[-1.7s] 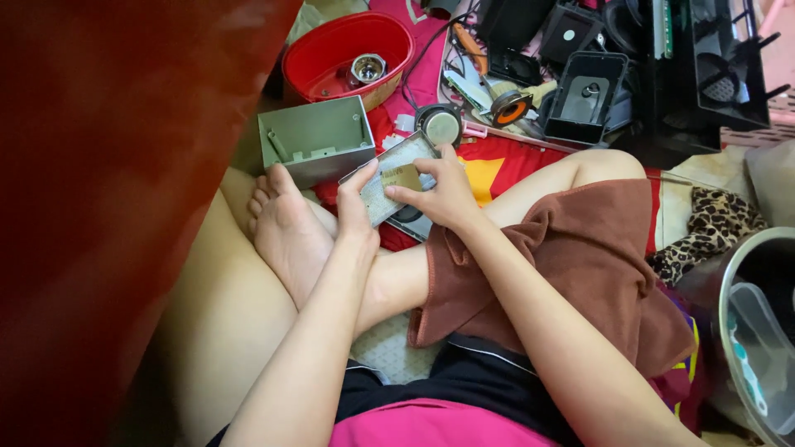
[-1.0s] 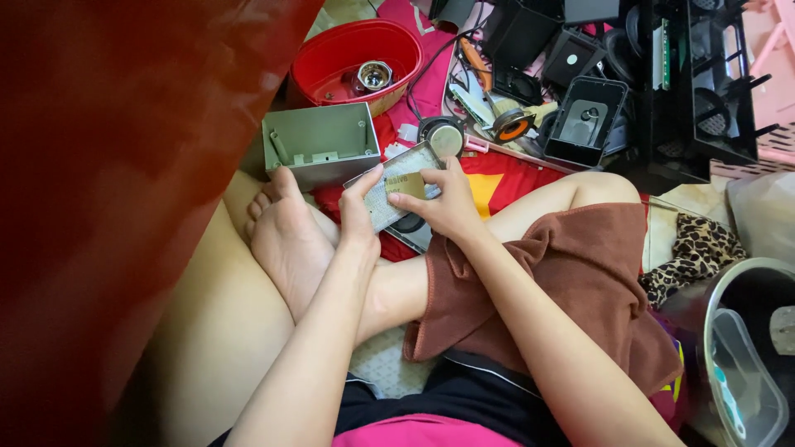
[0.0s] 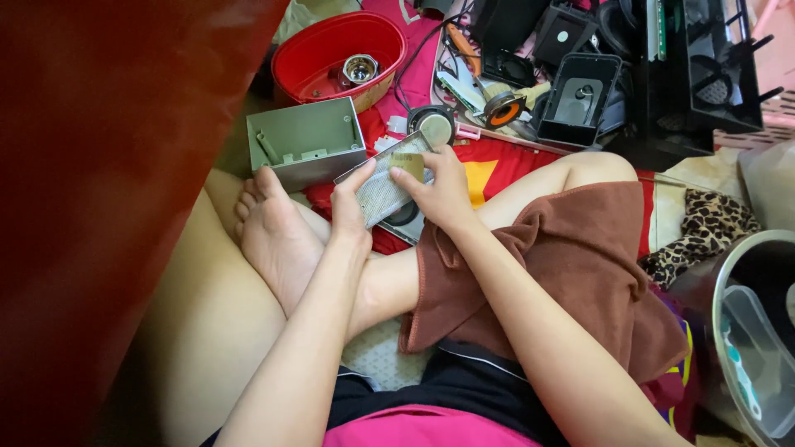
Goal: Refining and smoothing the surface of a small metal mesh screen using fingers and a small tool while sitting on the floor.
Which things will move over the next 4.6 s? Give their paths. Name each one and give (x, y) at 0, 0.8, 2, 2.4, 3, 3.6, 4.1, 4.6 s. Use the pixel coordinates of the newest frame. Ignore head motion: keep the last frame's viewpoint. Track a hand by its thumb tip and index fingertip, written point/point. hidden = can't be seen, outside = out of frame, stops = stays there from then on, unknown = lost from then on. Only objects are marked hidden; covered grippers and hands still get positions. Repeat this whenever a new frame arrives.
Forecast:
small tan sandpaper piece: (406, 168) (403, 167) (416, 165) (408, 168) (406, 169) (403, 174) (429, 161) (411, 173)
left hand: (378, 157)/(378, 163) (383, 162)/(385, 169) (385, 164)/(395, 175) (384, 165)/(391, 176) (384, 167)/(390, 177) (384, 164)/(387, 176) (395, 172)/(396, 181) (390, 171)/(392, 180)
right hand: (391, 172)/(402, 167) (392, 175)/(405, 174) (400, 168)/(413, 166) (392, 174)/(405, 164) (392, 179)/(407, 174) (389, 185)/(399, 174) (418, 161)/(422, 162) (396, 181)/(405, 176)

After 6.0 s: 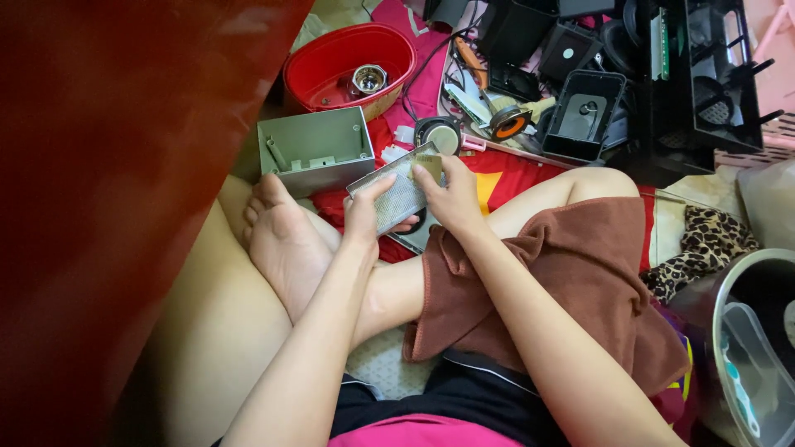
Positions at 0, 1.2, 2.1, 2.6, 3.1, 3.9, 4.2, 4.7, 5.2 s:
rectangular metal mesh screen: (399, 189) (401, 189) (395, 186) (398, 186) (400, 186) (430, 175) (438, 177) (417, 166) (409, 182)
small tan sandpaper piece: (429, 169) (431, 166) (409, 172) (424, 166) (424, 167) (460, 162) (460, 159) (498, 138) (426, 164)
left hand: (393, 176)/(397, 184) (393, 176)/(397, 185) (388, 169)/(394, 180) (391, 172)/(398, 182) (393, 173)/(399, 182) (382, 186)/(409, 169) (400, 185)/(412, 201) (409, 181)/(407, 177) (387, 175)/(384, 174)
right hand: (416, 169)/(421, 169) (420, 167)/(426, 170) (396, 177)/(413, 173) (413, 167)/(427, 167) (414, 167)/(427, 164) (458, 159)/(461, 157) (462, 152)/(466, 148) (496, 128)/(495, 134) (411, 173)/(429, 159)

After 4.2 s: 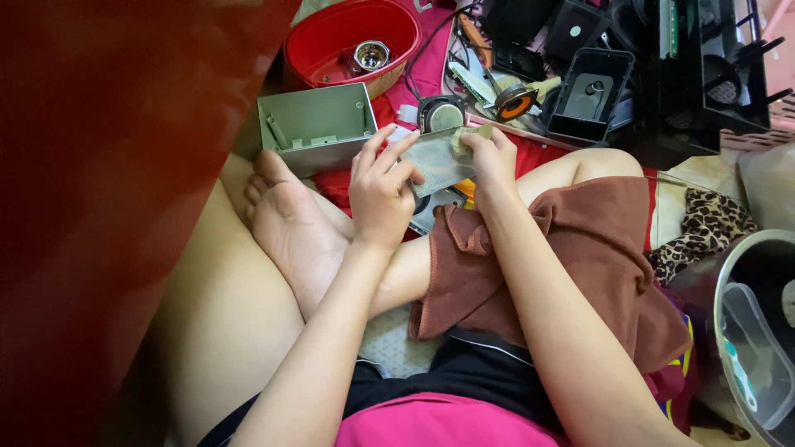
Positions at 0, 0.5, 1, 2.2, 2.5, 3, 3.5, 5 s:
rectangular metal mesh screen: (445, 159) (425, 146) (414, 164) (413, 172) (413, 170) (420, 166) (419, 165) (419, 172)
small tan sandpaper piece: (466, 142) (507, 119) (432, 145) (436, 152) (429, 157) (439, 144) (403, 156) (435, 145)
left hand: (407, 165)/(420, 182) (416, 162)/(414, 157) (392, 157)/(388, 156) (399, 155)/(386, 157) (401, 154)/(388, 158) (410, 156)/(392, 154) (417, 159)/(397, 158) (411, 162)/(394, 164)
right hand: (469, 133)/(472, 130) (505, 108)/(504, 115) (417, 155)/(435, 141) (421, 162)/(438, 156) (416, 171)/(440, 157) (423, 147)/(463, 133) (408, 161)/(455, 116) (419, 156)/(459, 139)

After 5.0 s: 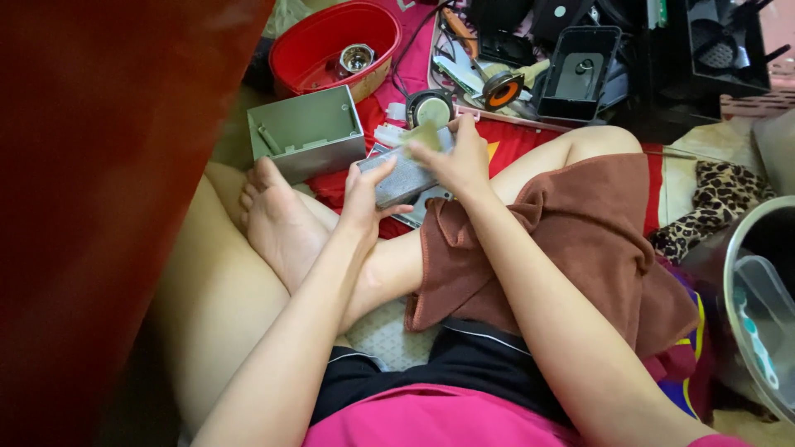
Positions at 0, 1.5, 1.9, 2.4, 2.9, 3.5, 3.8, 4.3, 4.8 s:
small tan sandpaper piece: (422, 138) (433, 126) (399, 152) (402, 148) (440, 131) (400, 142) (430, 127) (410, 134) (410, 138)
left hand: (396, 156)/(382, 160) (374, 150)/(370, 155) (348, 142)/(365, 154) (399, 157)/(380, 157) (407, 178)/(388, 160) (417, 181)/(390, 153) (417, 179)/(390, 150) (412, 178)/(385, 149) (410, 176)/(384, 150)
right hand: (406, 150)/(446, 130) (421, 131)/(434, 112) (392, 166)/(428, 112) (397, 161)/(439, 120) (423, 132)/(449, 127) (388, 153)/(448, 109) (416, 128)/(450, 108) (396, 141)/(443, 106) (397, 146)/(445, 109)

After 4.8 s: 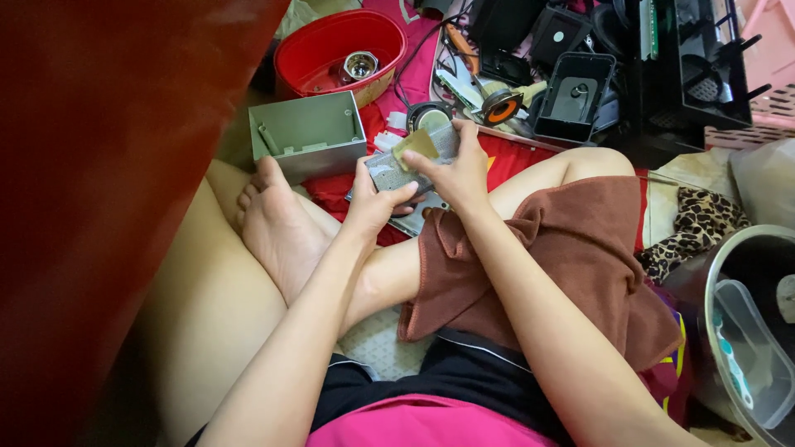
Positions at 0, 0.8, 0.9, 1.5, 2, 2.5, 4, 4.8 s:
rectangular metal mesh screen: (411, 163) (410, 163) (410, 166) (404, 159) (408, 166) (420, 163) (491, 163) (518, 147)
small tan sandpaper piece: (415, 148) (427, 143) (417, 147) (405, 156) (435, 143) (407, 150) (539, 153) (551, 144)
left hand: (412, 185)/(387, 158) (398, 180)/(385, 164) (398, 178)/(386, 161) (390, 162)/(377, 158) (395, 169)/(378, 162) (428, 190)/(395, 161) (482, 166)/(457, 159) (485, 145)/(483, 138)
right hand: (402, 155)/(449, 122) (413, 147)/(446, 123) (407, 155)/(446, 123) (395, 171)/(441, 121) (423, 146)/(454, 137) (398, 159)/(452, 132) (524, 154)/(546, 131) (556, 118)/(569, 109)

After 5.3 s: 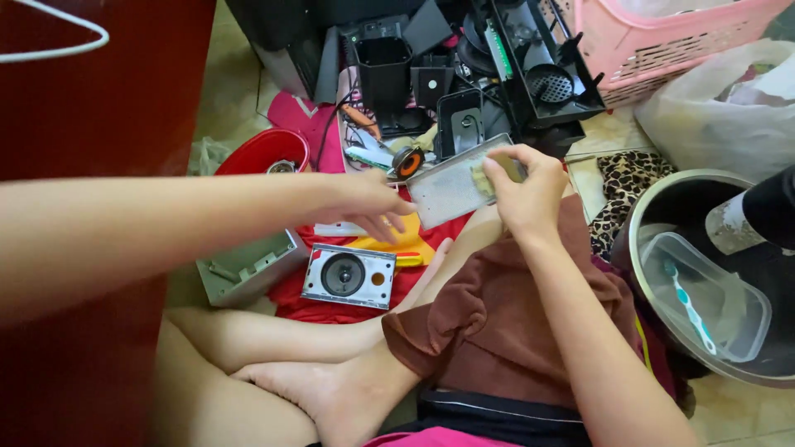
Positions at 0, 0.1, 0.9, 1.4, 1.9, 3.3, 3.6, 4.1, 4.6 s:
rectangular metal mesh screen: (462, 183) (464, 183) (449, 189) (411, 200) (410, 203) (383, 190) (379, 196) (360, 190) (378, 196)
small tan sandpaper piece: (488, 176) (494, 177) (479, 182) (447, 189) (444, 192) (403, 188) (407, 192) (394, 192) (391, 193)
left hand: (408, 210)/(389, 198) (385, 206)/(369, 196) (364, 215)/(361, 211) (356, 205)/(343, 192) (332, 187)/(333, 175) (366, 172)/(364, 176) (358, 182)/(357, 185) (338, 177)/(337, 174) (356, 193)/(354, 195)
right hand: (487, 165)/(490, 155) (492, 168)/(494, 156) (476, 171)/(475, 160) (435, 174)/(436, 163) (434, 180)/(435, 169) (392, 184)/(399, 169) (392, 181)/(398, 168) (379, 180)/(399, 175) (381, 181)/(401, 177)

